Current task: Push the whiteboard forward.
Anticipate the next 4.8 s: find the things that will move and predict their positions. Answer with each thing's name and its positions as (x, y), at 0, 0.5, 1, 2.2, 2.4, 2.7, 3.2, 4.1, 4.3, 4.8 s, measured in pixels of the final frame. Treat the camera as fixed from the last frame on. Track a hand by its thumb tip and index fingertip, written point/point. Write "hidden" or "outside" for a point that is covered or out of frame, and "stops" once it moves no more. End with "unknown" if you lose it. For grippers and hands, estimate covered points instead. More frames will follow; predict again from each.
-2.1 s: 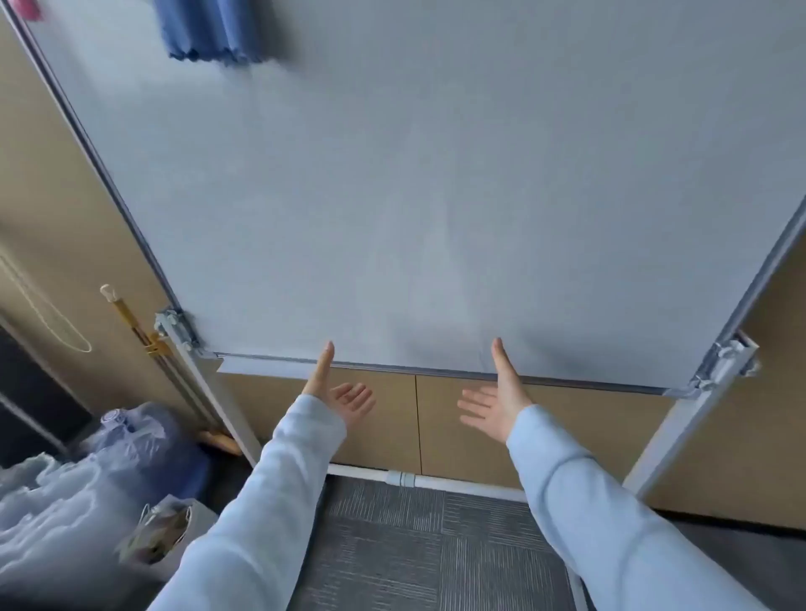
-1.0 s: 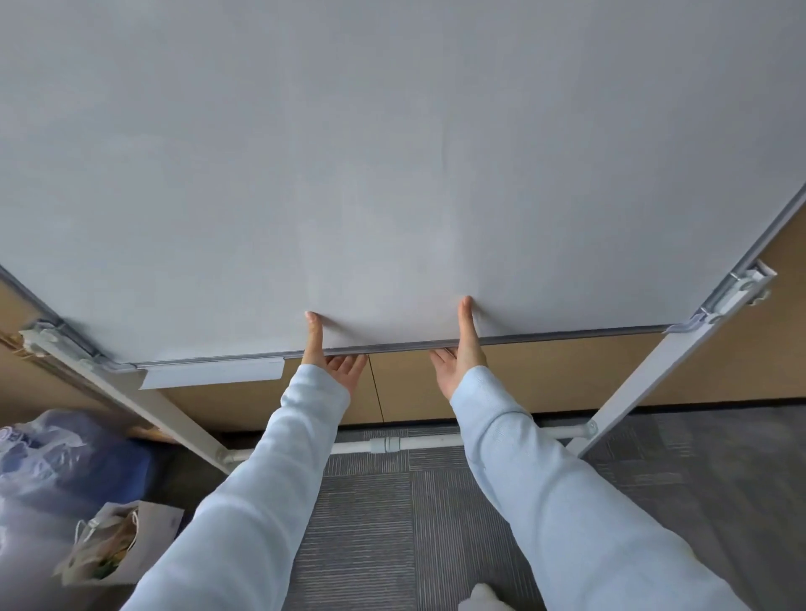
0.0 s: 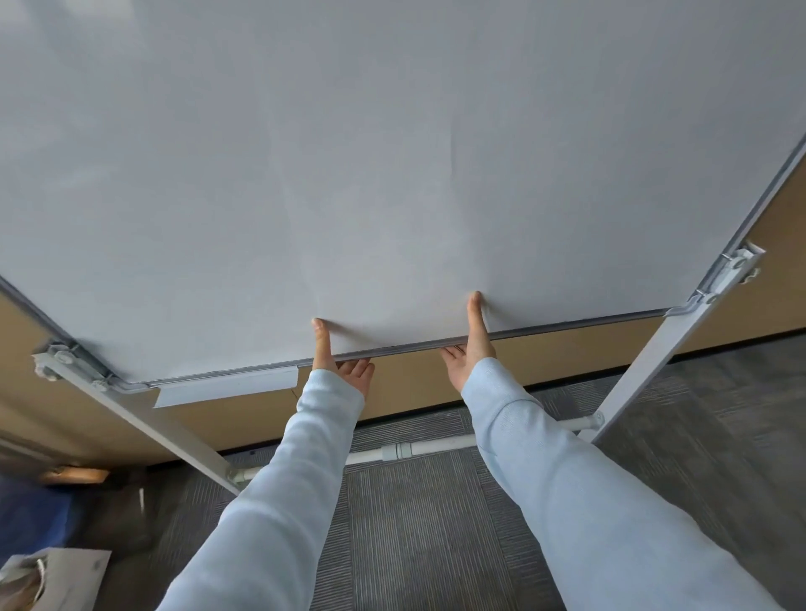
large whiteboard on a rolling stand: (401, 151) (525, 147) (674, 109) outside outside outside outside outside outside outside
left hand: (320, 316)/(346, 356) (419, 300)/(427, 336) (547, 265)/(540, 307) outside/(780, 295) outside outside outside outside outside outside
right hand: (468, 292)/(457, 313) (584, 283)/(558, 307) (724, 252)/(673, 283) outside outside outside outside outside outside outside

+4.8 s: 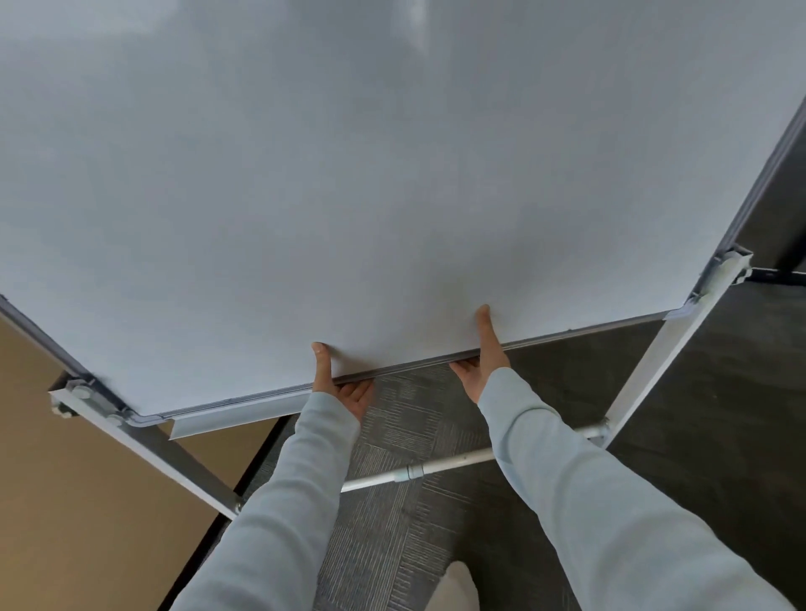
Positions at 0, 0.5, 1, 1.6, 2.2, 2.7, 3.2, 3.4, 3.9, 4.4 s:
large whiteboard on a rolling stand: (393, 164) (549, 118) (659, 97) (802, 74) outside outside outside outside outside outside
left hand: (318, 339)/(351, 370) (462, 264)/(475, 301) (559, 228)/(559, 268) (683, 195)/(663, 238) (775, 171)/(758, 211) outside outside outside outside outside
right hand: (476, 305)/(465, 329) (613, 248)/(584, 283) (702, 229)/(673, 259) outside/(792, 233) outside outside outside outside outside outside

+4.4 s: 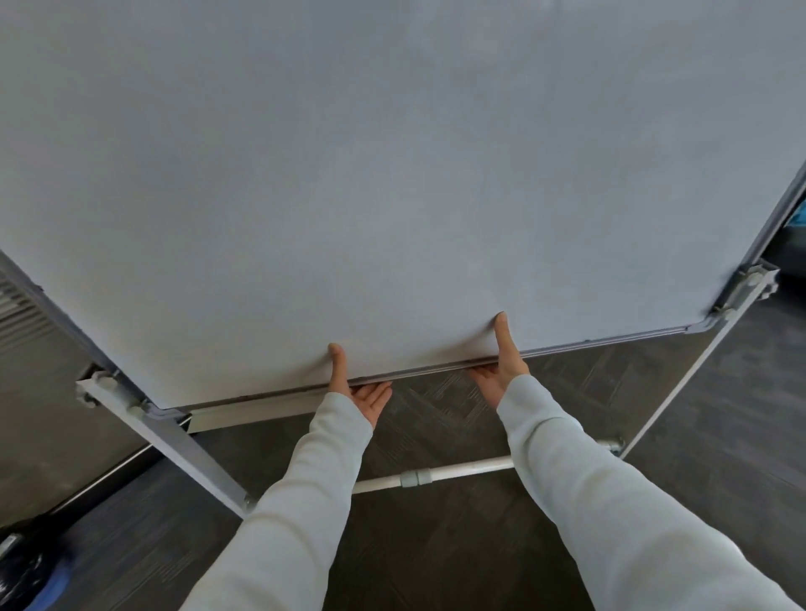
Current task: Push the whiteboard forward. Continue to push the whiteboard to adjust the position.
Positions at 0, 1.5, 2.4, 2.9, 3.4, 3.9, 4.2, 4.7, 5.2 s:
large whiteboard on a rolling stand: (413, 170) (725, 87) outside outside outside outside outside outside outside
left hand: (339, 341)/(367, 369) (635, 214)/(637, 246) (774, 175)/(749, 220) outside outside outside outside outside outside
right hand: (498, 309)/(486, 339) (781, 202)/(732, 243) outside outside outside outside outside outside outside

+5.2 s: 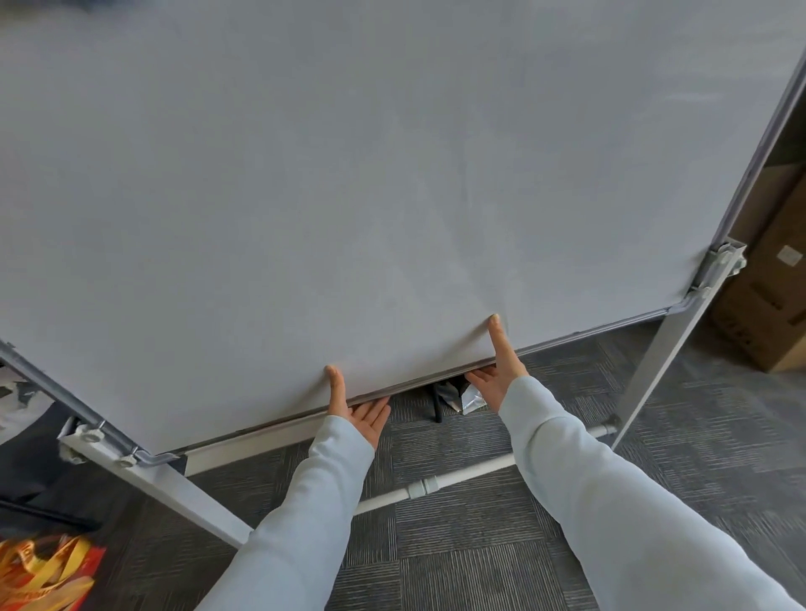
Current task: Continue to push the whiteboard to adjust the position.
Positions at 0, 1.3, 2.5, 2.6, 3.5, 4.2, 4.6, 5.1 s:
large whiteboard on a rolling stand: (395, 179) (623, 112) (769, 65) (772, 62) outside (789, 48) (758, 45) (733, 46)
left hand: (332, 365)/(366, 390) (574, 247)/(577, 280) (723, 183)/(702, 225) (730, 182)/(709, 224) (780, 164)/(749, 204) (727, 151)/(713, 183) (701, 150)/(688, 183) (685, 147)/(676, 177)
right hand: (487, 315)/(486, 345) (700, 218)/(673, 257) outside/(796, 203) outside/(801, 201) outside outside outside/(777, 162) (789, 120)/(759, 153)

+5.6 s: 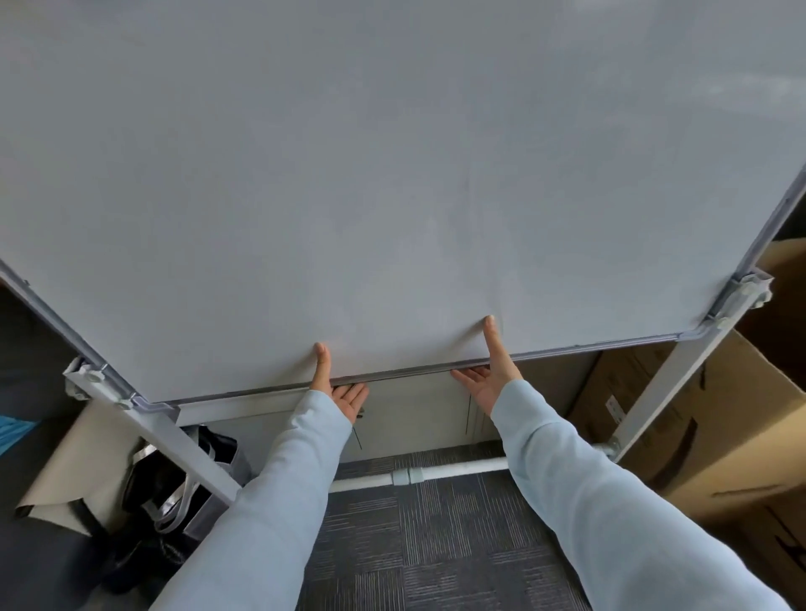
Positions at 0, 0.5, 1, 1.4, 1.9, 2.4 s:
large whiteboard on a rolling stand: (401, 171) (409, 166) (392, 160) (390, 164) (388, 160) (388, 151)
left hand: (322, 340)/(346, 369) (329, 324)/(353, 349) (321, 320)/(346, 344) (320, 323)/(343, 349) stops
right hand: (485, 315)/(474, 339) (486, 300)/(474, 322) (471, 294)/(460, 319) (471, 298)/(461, 323) (468, 295)/(462, 327) (480, 300)/(486, 329)

